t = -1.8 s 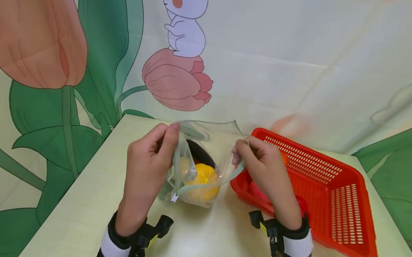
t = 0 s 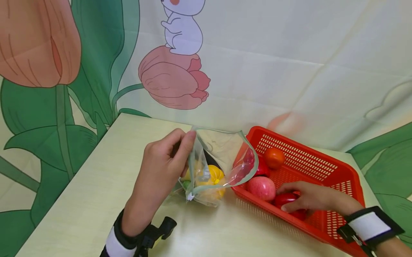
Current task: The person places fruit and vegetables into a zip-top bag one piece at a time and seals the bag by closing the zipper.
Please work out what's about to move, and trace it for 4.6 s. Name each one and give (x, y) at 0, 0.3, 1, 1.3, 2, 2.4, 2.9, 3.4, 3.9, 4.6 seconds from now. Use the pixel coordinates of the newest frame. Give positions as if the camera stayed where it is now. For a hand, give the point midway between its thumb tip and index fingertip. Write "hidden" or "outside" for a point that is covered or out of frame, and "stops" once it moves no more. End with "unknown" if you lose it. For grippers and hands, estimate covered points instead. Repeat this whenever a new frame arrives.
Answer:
red bell pepper: (290, 204) (290, 204) (294, 190) (291, 162) (239, 159) (225, 163) (221, 163) (207, 188) stops
right hand: (275, 199) (275, 199) (279, 189) (277, 163) (232, 172) (216, 170) (221, 163) (238, 168) (262, 148) (264, 158)

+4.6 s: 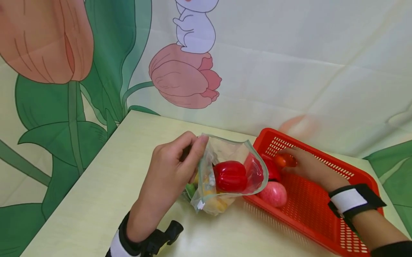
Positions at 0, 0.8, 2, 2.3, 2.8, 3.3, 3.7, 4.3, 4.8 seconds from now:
clear zip-top bag: (222, 175) (218, 175) (207, 187) (206, 185) (213, 185) (215, 186) (215, 186) (213, 188) (212, 188)
orange-red tomato: (284, 161) (287, 159) (222, 175) (210, 166) stops
pink apple: (274, 193) (274, 193) (274, 193) (274, 193) (274, 193) (274, 193) (268, 196) (269, 185) (272, 175)
right hand: (275, 162) (278, 159) (217, 172) (211, 165) (232, 173) (265, 190) (265, 197) (264, 187) (269, 177)

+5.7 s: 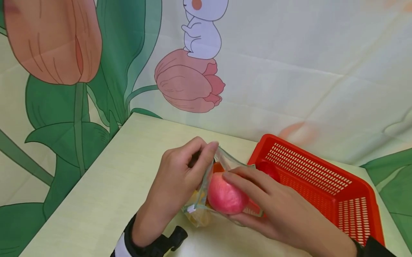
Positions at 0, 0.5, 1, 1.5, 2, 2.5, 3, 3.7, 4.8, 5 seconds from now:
clear zip-top bag: (214, 188) (214, 188) (219, 188) (225, 187) (225, 187) (225, 187) (225, 187) (213, 189) (220, 190) (221, 190)
pink apple: (227, 193) (222, 178) (212, 175) stops
red bell pepper: (268, 171) (268, 171) (268, 171) (268, 171) (270, 175) (271, 180) (274, 151) (235, 189) (240, 205) (243, 209)
right hand: (227, 198) (224, 179) (230, 183) (266, 151) (260, 175) (262, 180) (260, 162) (227, 205) (239, 217) (242, 220)

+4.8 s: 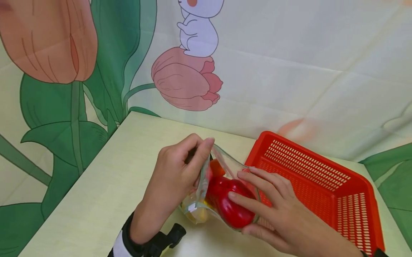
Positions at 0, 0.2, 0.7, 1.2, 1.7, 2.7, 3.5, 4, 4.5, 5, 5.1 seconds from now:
clear zip-top bag: (216, 188) (217, 189) (217, 189) (218, 183) (210, 165) (214, 165) (214, 170) (213, 168) (212, 165) (209, 161) (209, 162)
red bell pepper: (216, 190) (216, 190) (216, 190) (213, 183) (213, 150) (219, 152) (225, 153) (216, 146) (208, 137) (194, 149) (194, 152)
orange-red tomato: (217, 168) (217, 168) (217, 168) (213, 165) (189, 147) (196, 152) hidden hidden hidden hidden hidden
pink apple: (207, 173) (207, 173) (207, 173) (203, 171) (182, 170) (192, 181) (196, 181) (194, 178) (197, 176) (207, 189) (211, 193)
red bell pepper: (236, 203) (239, 207) (239, 211) (232, 199) (214, 177) (228, 179) (234, 177) (229, 164) (225, 148) (223, 150) (222, 153)
left hand: (208, 153) (209, 153) (209, 152) (203, 149) (173, 138) (181, 143) (189, 135) (183, 139) (194, 137) (185, 126) (177, 120)
right hand: (235, 215) (238, 218) (255, 206) (259, 189) (267, 133) (250, 128) (228, 169) (243, 154) (249, 135) (257, 132) (257, 133)

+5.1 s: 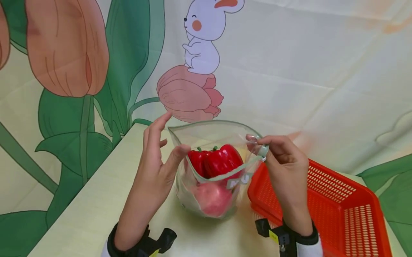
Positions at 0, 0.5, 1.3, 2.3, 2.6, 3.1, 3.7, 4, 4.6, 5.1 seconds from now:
clear zip-top bag: (211, 170) (216, 172) (212, 171) (207, 177) (206, 176) (207, 175) (205, 181) (205, 183) (205, 189) (205, 189)
red bell pepper: (198, 160) (201, 168) (195, 164) (186, 167) (187, 167) hidden hidden hidden hidden hidden
orange-red tomato: hidden hidden hidden (187, 211) (187, 212) hidden hidden hidden (185, 222) (183, 221)
pink apple: (214, 198) (225, 199) (217, 198) (219, 195) (218, 195) (216, 192) (214, 202) stops
red bell pepper: (223, 162) (228, 165) (222, 165) (214, 162) (214, 163) (212, 149) (211, 158) (211, 163) (210, 173) (206, 171)
left hand: (183, 130) (189, 148) (177, 139) (158, 131) (161, 131) (219, 153) (233, 164) (227, 165) (212, 156) (204, 153)
right hand: (256, 143) (257, 140) (257, 150) (269, 149) (262, 145) (245, 150) (234, 163) (234, 162) (245, 157) (254, 153)

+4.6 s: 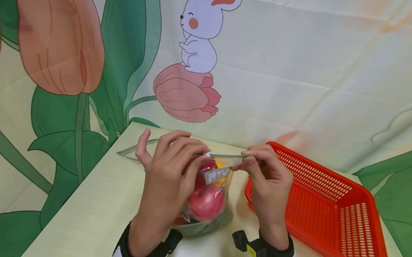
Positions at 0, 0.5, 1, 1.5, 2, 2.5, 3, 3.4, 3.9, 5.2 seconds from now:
clear zip-top bag: (201, 187) (201, 187) (200, 185) (200, 182) (202, 180) (203, 179) (202, 178) (202, 178) (202, 180) (203, 176)
red bell pepper: hidden hidden hidden (172, 167) (178, 164) (181, 164) (184, 161) (188, 162) hidden hidden
orange-red tomato: (180, 221) (178, 219) (178, 217) (179, 214) (182, 211) (183, 211) (182, 209) (183, 207) (183, 205) (185, 180)
pink apple: (207, 202) (208, 200) (208, 197) (209, 195) (213, 193) (215, 194) (214, 192) (215, 192) (214, 188) (212, 166)
red bell pepper: (206, 171) (203, 169) (199, 165) (202, 162) (207, 159) (209, 160) (210, 157) (211, 156) (210, 154) (207, 140)
left hand: (208, 154) (201, 151) (190, 148) (174, 143) (159, 136) (154, 134) (174, 149) (176, 149) (175, 158) (188, 149)
right hand: (242, 155) (251, 151) (257, 149) (263, 148) (270, 147) (271, 147) (266, 146) (239, 166) (235, 169) (227, 153)

